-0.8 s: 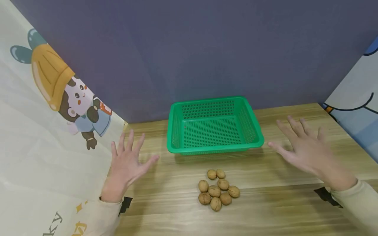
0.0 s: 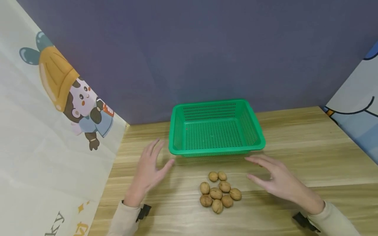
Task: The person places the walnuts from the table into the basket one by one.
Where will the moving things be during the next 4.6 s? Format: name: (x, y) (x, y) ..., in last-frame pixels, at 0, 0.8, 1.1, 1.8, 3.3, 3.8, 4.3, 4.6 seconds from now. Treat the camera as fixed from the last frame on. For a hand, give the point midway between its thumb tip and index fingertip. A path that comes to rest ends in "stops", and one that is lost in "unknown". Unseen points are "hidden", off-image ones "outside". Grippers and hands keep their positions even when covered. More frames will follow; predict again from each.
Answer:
brown walnut: (236, 194) (236, 194) (236, 194) (235, 194) (232, 131) (216, 108) (213, 108) (215, 117)
left hand: (170, 151) (178, 151) (180, 152) (182, 154) stops
right hand: (250, 169) (236, 195) (236, 197) (236, 197) (236, 134) (217, 109) (214, 108) (217, 116)

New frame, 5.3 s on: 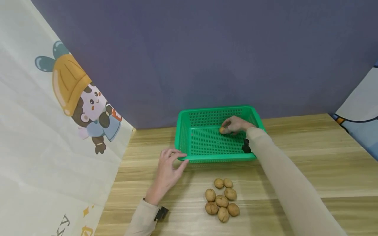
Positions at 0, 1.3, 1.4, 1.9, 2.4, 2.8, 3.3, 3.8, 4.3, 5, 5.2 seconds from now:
brown walnut: (228, 184) (228, 184) (228, 184) (228, 184) (228, 184) (230, 185) (231, 185) (233, 180) (234, 162) (224, 126) (218, 119)
right hand: (224, 129) (224, 150) (225, 155) (229, 182) (232, 188) (233, 188) (233, 188) (234, 183) (238, 164) (226, 128) (220, 120)

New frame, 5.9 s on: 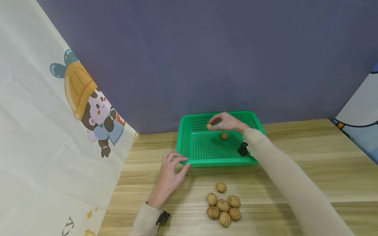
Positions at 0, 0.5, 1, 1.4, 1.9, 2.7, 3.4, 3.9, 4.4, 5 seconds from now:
brown walnut: (210, 127) (211, 140) stops
brown walnut: (221, 187) (221, 187) (221, 187) (221, 187) (221, 187) (222, 187) (221, 184) (220, 156) (215, 127) (216, 122)
right hand: (210, 127) (210, 140) (210, 140) (208, 132) (213, 155) (221, 190) (222, 188) (221, 159) (217, 128) (217, 123)

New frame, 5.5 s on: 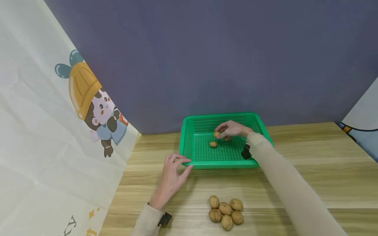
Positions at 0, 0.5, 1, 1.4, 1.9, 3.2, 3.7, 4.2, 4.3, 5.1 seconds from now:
brown walnut: (214, 202) (214, 202) (214, 202) (214, 202) (214, 202) (214, 202) (212, 203) (209, 199) (208, 198) (209, 162)
right hand: (218, 135) (219, 139) (217, 133) (216, 126) (217, 149) (211, 203) (212, 205) (210, 200) (210, 200) (211, 162)

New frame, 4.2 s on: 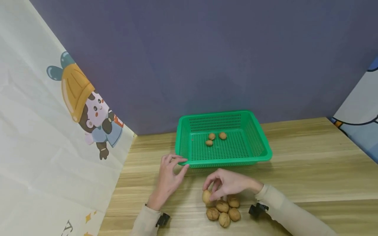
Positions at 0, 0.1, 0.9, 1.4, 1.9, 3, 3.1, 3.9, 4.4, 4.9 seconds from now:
brown walnut: (207, 197) (207, 195) (206, 159) (208, 131) (213, 132) (217, 144) stops
right hand: (208, 198) (208, 197) (208, 159) (210, 131) (215, 132) (218, 143) (218, 142) (220, 149) (223, 185) (233, 203)

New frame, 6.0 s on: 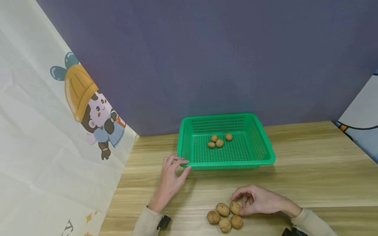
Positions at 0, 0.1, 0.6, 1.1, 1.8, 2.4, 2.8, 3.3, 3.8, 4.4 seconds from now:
brown walnut: (235, 208) (236, 208) (241, 205) (247, 182) (241, 129) (230, 116) (225, 127) (223, 135) (221, 139) (225, 141)
right hand: (239, 209) (240, 208) (246, 206) (252, 184) (245, 129) (232, 115) (228, 127) (225, 134) (224, 137) (222, 123)

